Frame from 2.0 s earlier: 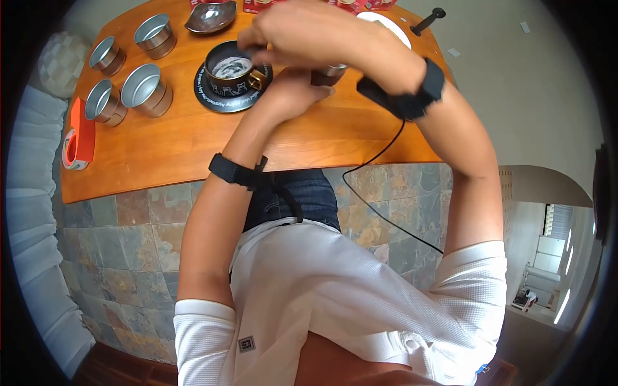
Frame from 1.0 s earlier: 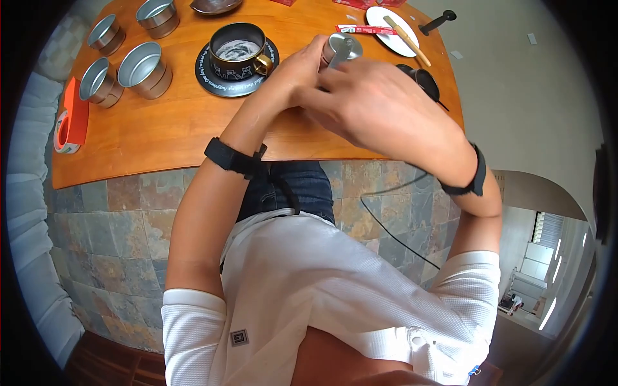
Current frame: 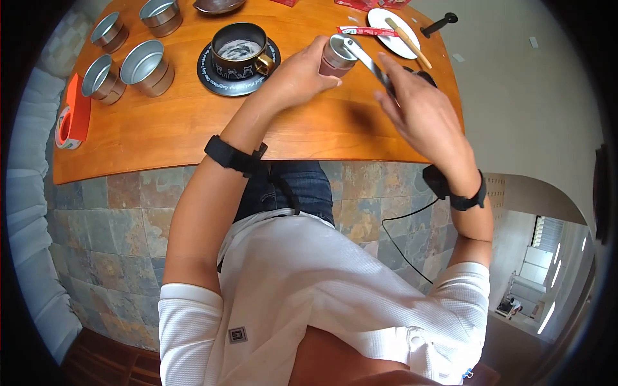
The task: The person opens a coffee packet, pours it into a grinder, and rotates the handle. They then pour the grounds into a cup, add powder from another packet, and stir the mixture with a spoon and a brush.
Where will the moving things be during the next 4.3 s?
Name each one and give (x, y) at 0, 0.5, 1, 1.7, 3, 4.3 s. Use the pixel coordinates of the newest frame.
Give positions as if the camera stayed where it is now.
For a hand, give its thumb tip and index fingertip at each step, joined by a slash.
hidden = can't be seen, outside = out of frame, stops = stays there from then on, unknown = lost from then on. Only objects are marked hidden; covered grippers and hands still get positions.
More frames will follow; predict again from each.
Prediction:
steel coffee grinder with brown band: (337, 59) (332, 57) (328, 57) (325, 56) (335, 37) (299, 36)
metal grinder crank handle: (370, 64) (369, 40) (360, 64) hidden hidden hidden
left hand: (336, 81)/(332, 46) (334, 79)/(330, 45) (333, 79)/(327, 46) (334, 83)/(330, 52) (358, 56)/(341, 34) (197, 119)/(196, 109)
right hand: (385, 95)/(385, 62) (376, 67)/(383, 56) (365, 75)/(372, 73) (337, 57)/(337, 26) (342, 68)/(326, 31) (306, 55)/(308, 22)

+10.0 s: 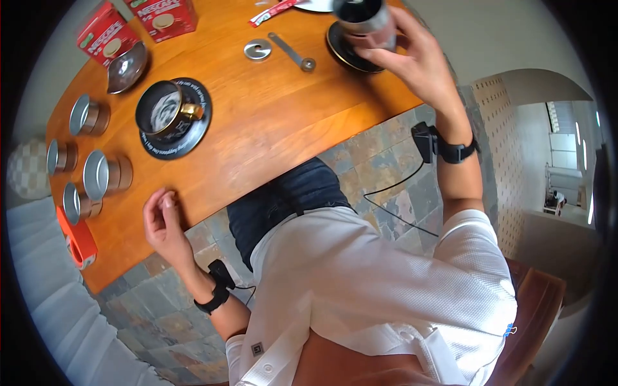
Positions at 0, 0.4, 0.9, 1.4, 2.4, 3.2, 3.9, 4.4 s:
steel coffee grinder with brown band: (369, 27) (420, 57) (417, 55) (416, 53) (416, 53) (414, 57) (414, 51) (416, 49)
right hand: (364, 47)/(368, 9) (417, 74)/(429, 52) (416, 71)/(427, 49) (417, 69)/(427, 46) (420, 70)/(428, 45) (419, 75)/(425, 50) (415, 68)/(424, 45) (420, 67)/(427, 42)

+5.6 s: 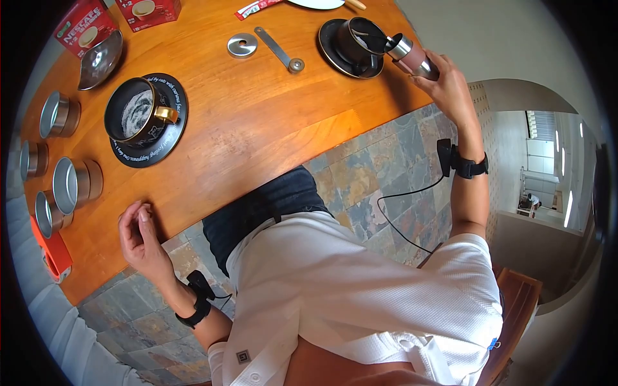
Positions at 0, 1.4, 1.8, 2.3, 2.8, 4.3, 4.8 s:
steel coffee grinder with brown band: (412, 58) (411, 57) (411, 56) (312, 27) (203, 31) (219, 20) (219, 20)
round steel grinder lid: (242, 45) (242, 45) (242, 45) (242, 45) hidden outside outside
right hand: (416, 76)/(423, 51) (417, 75)/(423, 49) (417, 75)/(423, 50) (293, 56)/(301, 22) (192, 54)/(200, 23) outside outside

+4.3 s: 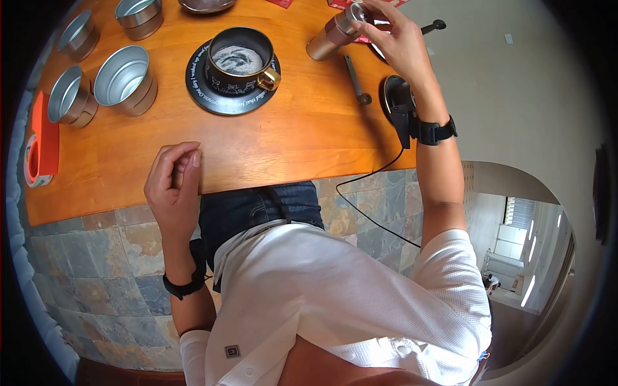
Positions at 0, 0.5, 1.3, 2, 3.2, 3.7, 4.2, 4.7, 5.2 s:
thin dark spoon: (433, 113) (433, 113) (433, 113) (433, 113) (432, 121) (443, 116) (451, 118) stops
left hand: (193, 157)/(193, 149) (195, 154)/(194, 147) (385, 161)/(385, 147) (415, 123)/(407, 120) (411, 128)/(400, 119) stops
right hand: (362, 18)/outside (360, 19)/(361, 3) (455, 131)/(451, 126) (432, 141)/(428, 139) (420, 135)/(422, 131) (429, 125)/(428, 119) (444, 114)/(438, 114) stops

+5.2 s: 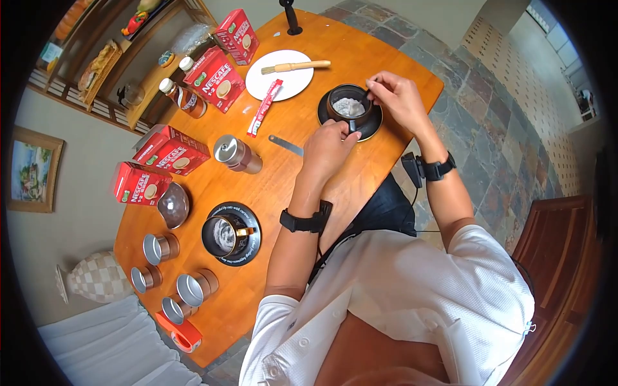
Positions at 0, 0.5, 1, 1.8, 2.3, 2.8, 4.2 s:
thin dark spoon: (365, 95) (366, 96) (363, 96) (353, 103) (357, 108) (358, 107) (349, 101)
right hand: (369, 83)/(368, 89) (371, 87)/(372, 91) (370, 88)/(369, 90) (362, 96)/(357, 97) (365, 102)/(364, 101) (369, 99)/(369, 99) (363, 90)/(362, 89)

